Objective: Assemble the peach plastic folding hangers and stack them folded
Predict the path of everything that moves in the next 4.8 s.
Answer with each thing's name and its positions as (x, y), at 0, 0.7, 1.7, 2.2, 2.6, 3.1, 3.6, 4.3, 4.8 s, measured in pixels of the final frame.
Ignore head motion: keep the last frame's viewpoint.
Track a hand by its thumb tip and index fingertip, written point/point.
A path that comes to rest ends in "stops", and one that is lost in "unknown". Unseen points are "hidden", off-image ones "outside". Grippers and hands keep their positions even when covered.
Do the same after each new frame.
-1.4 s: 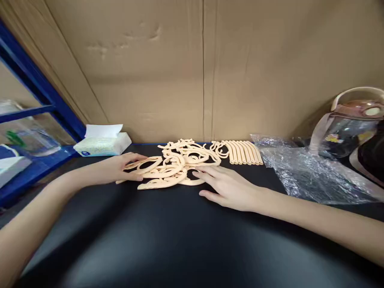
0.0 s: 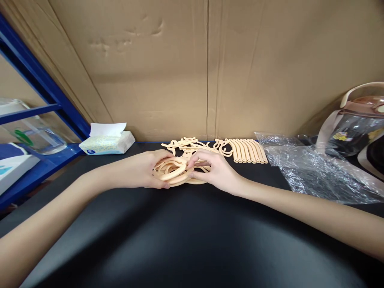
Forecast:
stack of folded peach hangers: (171, 170) (176, 172) (178, 173) (151, 167) (147, 166) (148, 166) (148, 166) (153, 173) (152, 174)
peach folding hanger: (193, 177) (193, 177) (193, 177) (194, 177) (192, 179) (192, 179) (193, 180) (198, 175) (201, 170)
left hand: (171, 185)/(176, 166) (176, 188)/(182, 167) (179, 193)/(184, 169) (157, 178)/(156, 161) (152, 176)/(152, 152) (153, 174)/(156, 152) (153, 175)/(157, 151) (156, 187)/(162, 156) (155, 188)/(161, 156)
right hand: (188, 172)/(189, 170) (193, 178)/(191, 173) (197, 173)/(192, 177) (193, 187)/(199, 187) (193, 195)/(195, 178) (194, 196)/(195, 175) (196, 194)/(192, 173) (204, 185)/(196, 167) (206, 180)/(198, 159)

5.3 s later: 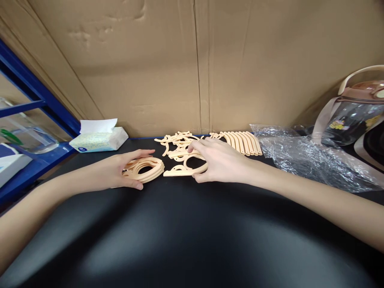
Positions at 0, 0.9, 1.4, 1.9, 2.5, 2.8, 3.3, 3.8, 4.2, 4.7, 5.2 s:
peach folding hanger: (185, 164) (186, 162) (175, 165) (138, 162) (140, 165) (141, 165) (141, 165) (140, 165) (139, 165) (136, 169) hidden
peach folding hanger: hidden hidden hidden (187, 150) (185, 149) (186, 149) (186, 149) (185, 149) (184, 150) (162, 150) (144, 170)
left hand: (146, 184)/(156, 151) (146, 186)/(153, 146) (174, 183)/(186, 148) (136, 175)/(142, 151) (138, 181)/(145, 154) (140, 180)/(147, 155) (140, 180)/(147, 152) (139, 179)/(144, 151) (139, 179)/(143, 151) (134, 173)/(126, 131) (146, 189)/(152, 153)
right hand: (197, 173)/(190, 154) (198, 171)/(191, 153) (185, 181)/(177, 152) (197, 153)/(197, 148) (197, 154)/(197, 152) (197, 154)/(196, 152) (198, 157)/(197, 148) (191, 157)/(195, 141) (187, 159)/(188, 138) (164, 165)/(167, 134) (150, 191)/(143, 145)

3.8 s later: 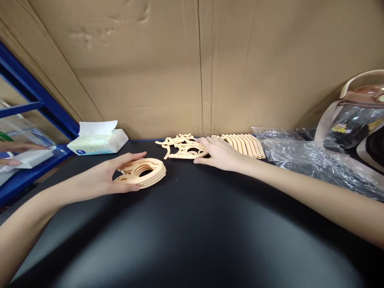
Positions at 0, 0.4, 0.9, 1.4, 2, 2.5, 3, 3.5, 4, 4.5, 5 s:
peach folding hanger: (187, 152) (186, 153) (165, 153) (147, 175) (139, 168) (140, 168) (140, 168) (140, 168) (138, 169) hidden hidden
peach folding hanger: hidden hidden hidden (202, 152) (202, 152) (202, 152) (199, 152) (201, 154) (180, 163) (158, 167) (150, 166)
left hand: (141, 183)/(145, 154) (140, 184)/(144, 154) (136, 177)/(128, 133) (148, 194)/(154, 157) (134, 182)/(138, 156) (134, 181)/(140, 155) (132, 183)/(135, 152) (134, 183)/(136, 151) (154, 185)/(148, 137) (152, 182)/(155, 146) (151, 180)/(152, 142)
right hand: (194, 160)/(197, 144) (189, 162)/(190, 140) (167, 169)/(169, 137) (153, 197)/(146, 149) (195, 146)/(194, 134) (196, 146)/(196, 134) (195, 167)/(196, 142) (197, 164)/(198, 142) (186, 177)/(170, 144) (162, 179)/(158, 135) (166, 158)/(170, 168)

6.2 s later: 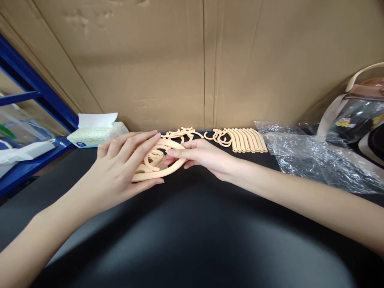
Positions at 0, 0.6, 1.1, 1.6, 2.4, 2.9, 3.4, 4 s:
stack of folded peach hangers: (150, 162) (150, 162) (150, 162) (140, 166) (144, 165) (141, 165) (140, 164) (137, 153)
peach folding hanger: (156, 160) (155, 160) (141, 153) (132, 157) (140, 158) (139, 157) (138, 157) hidden
left hand: (161, 176)/(163, 134) (159, 176)/(160, 138) (142, 168)/(142, 130) (133, 168)/(137, 142) (140, 170)/(145, 145) (132, 176)/(133, 139) (132, 176)/(137, 146) (133, 162)/(135, 138)
right hand: (165, 152)/(163, 162) (163, 154)/(161, 164) (156, 171)/(160, 164) outside (231, 211)/(239, 218) stops

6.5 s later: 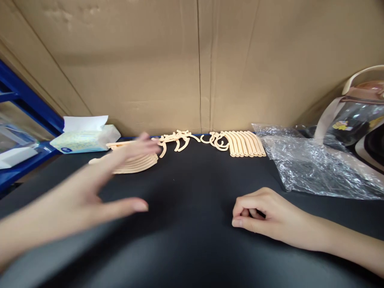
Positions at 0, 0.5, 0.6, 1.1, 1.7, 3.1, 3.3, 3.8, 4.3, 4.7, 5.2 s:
stack of folded peach hangers: (133, 162) (133, 162) (133, 162) (133, 162) (142, 158) (132, 157) (132, 157) (132, 158) (130, 159) stops
left hand: (146, 201)/(156, 149) (169, 279)/(198, 204) (170, 281)/(198, 205) (184, 253)/(197, 203) (147, 156)/(152, 146) (136, 161)/(140, 137) (135, 160)/(139, 137) (137, 166)/(143, 139) (136, 167)/(142, 140) stops
right hand: (229, 223)/(239, 230) (242, 224)/(249, 230) (242, 225)/(249, 232) (228, 214)/(234, 221) (213, 201)/(217, 206) (215, 201)/(218, 207) (214, 201)/(217, 207) (155, 169)/(157, 154) (144, 159)/(141, 152) (166, 158)/(167, 163) (209, 185)/(214, 192)

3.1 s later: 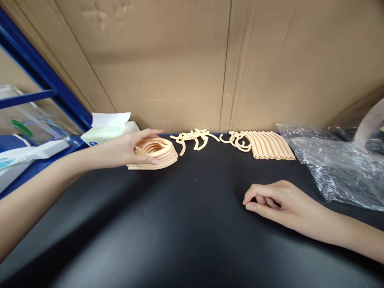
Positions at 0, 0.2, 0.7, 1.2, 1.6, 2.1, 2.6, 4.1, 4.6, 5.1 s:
stack of folded peach hangers: (154, 153) (154, 153) (154, 154) (153, 154) (152, 154) (153, 153) (162, 158) stops
small peach hanger piece: hidden hidden hidden hidden hidden hidden hidden hidden (192, 139) (226, 185)
left hand: (161, 157)/(163, 133) (161, 156)/(163, 133) (163, 162)/(165, 136) (162, 163)/(165, 136) (161, 163)/(164, 136) (160, 163)/(164, 138) (169, 154)/(159, 169) unknown
right hand: (245, 204)/(246, 211) (244, 204)/(245, 210) (182, 166)/(181, 151) (168, 156)/(165, 149) (192, 155)/(192, 160) (239, 186)/(243, 194) (245, 189)/(247, 198) (257, 194)/(246, 191) stops

